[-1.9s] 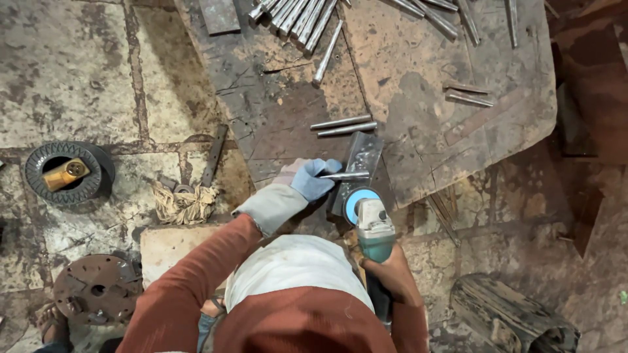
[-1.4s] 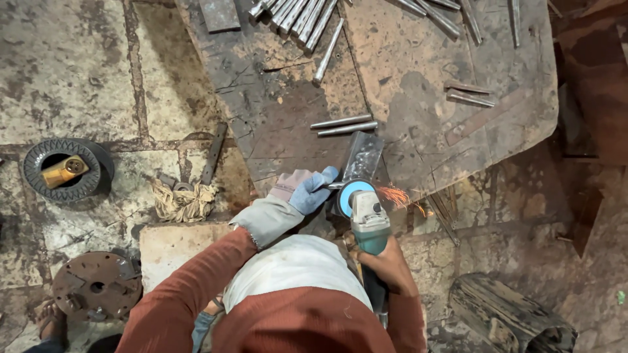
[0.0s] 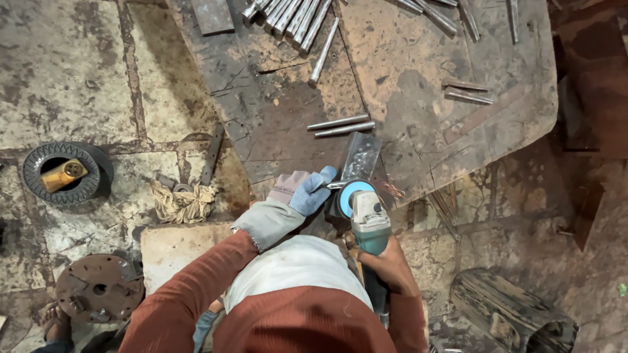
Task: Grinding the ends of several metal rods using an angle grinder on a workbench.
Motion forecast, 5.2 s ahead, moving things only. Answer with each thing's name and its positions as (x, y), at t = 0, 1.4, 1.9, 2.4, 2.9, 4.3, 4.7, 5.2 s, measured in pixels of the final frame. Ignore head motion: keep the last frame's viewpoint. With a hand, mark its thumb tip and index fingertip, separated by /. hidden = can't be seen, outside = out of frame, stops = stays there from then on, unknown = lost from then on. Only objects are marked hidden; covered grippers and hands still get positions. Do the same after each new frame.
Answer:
teal angle grinder with blue disc: (370, 227) (372, 222) (371, 218) (388, 233) (387, 233) (392, 223) (388, 217) (386, 210)
shiny tapered steel rod: (339, 184) (338, 179) (338, 172) (299, 180) (311, 175) (339, 189) stops
left hand: (327, 191)/(330, 179) (328, 184)/(327, 179) (325, 168)/(326, 185) (324, 180)/(323, 171) (288, 172)/(298, 169) (323, 193)/(324, 186) (324, 197)/(327, 187) (324, 195)/(330, 187)
right hand: (359, 255)/(359, 237) (362, 250)/(363, 238) (361, 245)/(361, 235) (374, 255)/(377, 240) (374, 257)/(376, 242) (378, 246)/(381, 235) (374, 238)/(375, 226) (372, 233)/(377, 216)

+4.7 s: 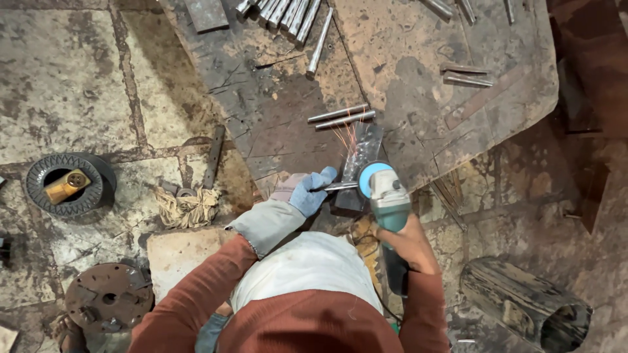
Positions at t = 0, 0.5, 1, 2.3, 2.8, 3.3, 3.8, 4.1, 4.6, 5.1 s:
teal angle grinder with blue disc: (391, 209) (388, 202) (389, 200) (376, 204) (373, 203) (376, 203) (373, 203) (407, 198) (389, 200) (386, 195)
left hand: (325, 192)/(327, 182) (324, 189)/(330, 182) (325, 189)/(330, 182) (326, 191)/(334, 182) (324, 192)/(326, 186) (325, 191)/(332, 186) (323, 193)/(324, 184) (328, 189)/(337, 184) (317, 186)/(311, 183) (320, 192)/(313, 188)
right hand: (377, 231)/(378, 219) (375, 227)/(379, 209) (375, 224)/(380, 208) (372, 228)/(375, 212) (368, 228)/(370, 211) (371, 228)/(375, 205) (372, 226)/(375, 203) (394, 221)/(396, 209) (378, 223)/(381, 205) (376, 220)/(382, 202)

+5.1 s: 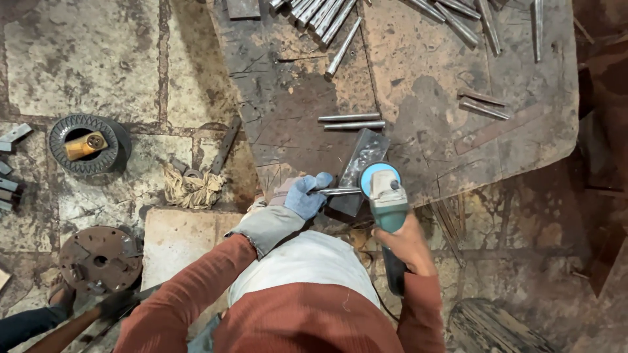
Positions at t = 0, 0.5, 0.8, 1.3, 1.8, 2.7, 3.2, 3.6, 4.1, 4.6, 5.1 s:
teal angle grinder with blue disc: (389, 210) (401, 215) (398, 217) (395, 213) (393, 204) (391, 198) (394, 197) (384, 202) (382, 203) (382, 232) (370, 226)
left hand: (323, 195)/(318, 190) (323, 191)/(325, 191) (325, 190)/(328, 182) (321, 181)/(324, 194) (322, 185)/(324, 195) (326, 189)/(322, 195) (328, 191)/(324, 196) (327, 189)/(322, 195) (324, 187)/(322, 199) (321, 190)/(326, 178) (317, 187)/(321, 182)
right hand: (374, 233)/(384, 216) (386, 235)/(393, 221) (383, 239)/(387, 228) (382, 236)/(385, 225) (379, 228)/(383, 217) (377, 222)/(382, 212) (378, 222)/(382, 213) (372, 227)/(378, 210) (372, 229)/(377, 209) (371, 257)/(375, 237) (360, 252)/(361, 238)

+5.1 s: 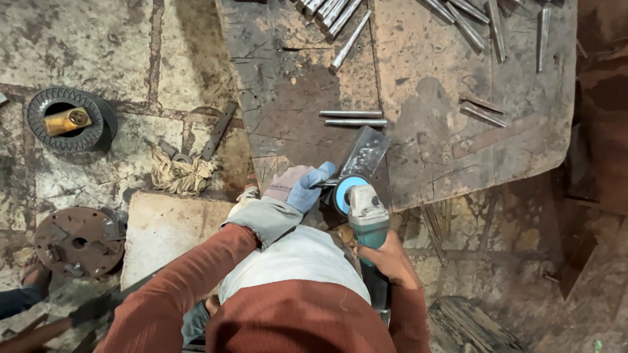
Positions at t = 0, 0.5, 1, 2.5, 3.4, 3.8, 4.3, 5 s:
shiny tapered steel rod: (334, 182) (333, 180) (342, 176) (342, 169) (335, 179) (333, 178) (331, 175) (335, 177)
left hand: (319, 184)/(322, 179) (318, 182)/(319, 177) (323, 185)/(323, 176) (320, 174)/(326, 172) (320, 179)/(322, 177) (320, 178)/(322, 172) (317, 170)/(324, 171) (323, 181)/(327, 170)

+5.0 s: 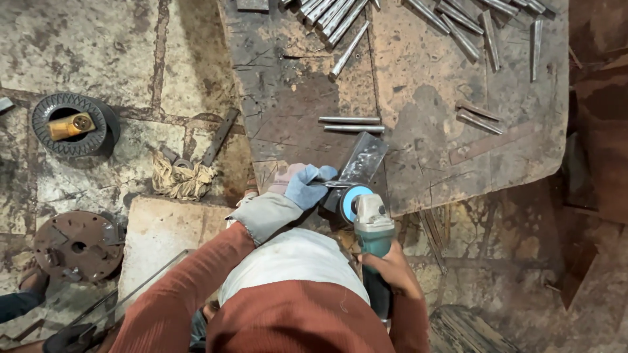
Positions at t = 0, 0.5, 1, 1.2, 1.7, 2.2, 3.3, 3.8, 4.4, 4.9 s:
teal angle grinder with blue disc: (374, 233) (368, 227) (368, 237) (369, 234) (362, 227) (365, 229) (365, 222) (383, 231) (386, 228) (379, 211)
shiny tapered steel rod: (338, 183) (334, 183) (335, 182) (334, 180) (331, 180) (337, 178) (334, 172) (330, 165) (328, 125) (326, 9)
left hand: (325, 187)/(330, 177) (323, 182)/(325, 179) (323, 173)/(324, 177) (325, 175)/(323, 177) (324, 180)/(325, 177) (324, 182)/(326, 175) (310, 188)/(321, 178) (316, 163)/(322, 169) (311, 129)/(315, 139) (332, 17)/(337, 23)
right hand: (363, 258)/(364, 247) (358, 254)/(360, 239) (359, 262)/(362, 240) (360, 261)/(361, 240) (354, 252)/(356, 234) (356, 255)/(358, 239) (357, 247)/(358, 235) (368, 248)/(371, 234) (370, 239)/(374, 229) (359, 227)/(368, 212)

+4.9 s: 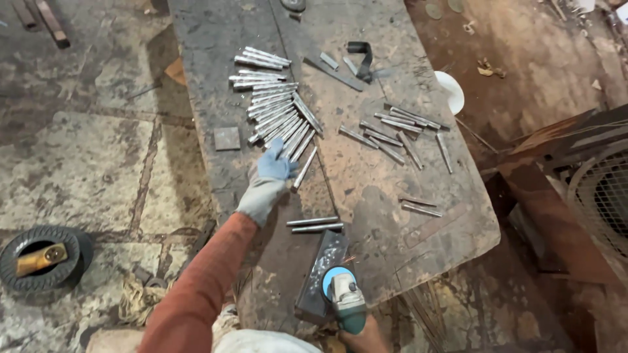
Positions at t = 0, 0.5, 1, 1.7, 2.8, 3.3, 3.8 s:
teal angle grinder with blue disc: (349, 309) (352, 294) (349, 299) (350, 299) (387, 262) stops
shiny tapered steel rod: (282, 147) (281, 126) (274, 130) stops
left hand: (287, 151)/(293, 154) (289, 153)/(289, 151) (275, 198)/(272, 184) (280, 241)/(281, 222) (304, 243)/(302, 209) (310, 240)/(300, 224) (313, 237)/(302, 224)
right hand: (341, 330)/(348, 311) (341, 325)/(358, 306) (340, 324)/(352, 307) (348, 319)/(354, 305) (401, 274)/(404, 272) unknown

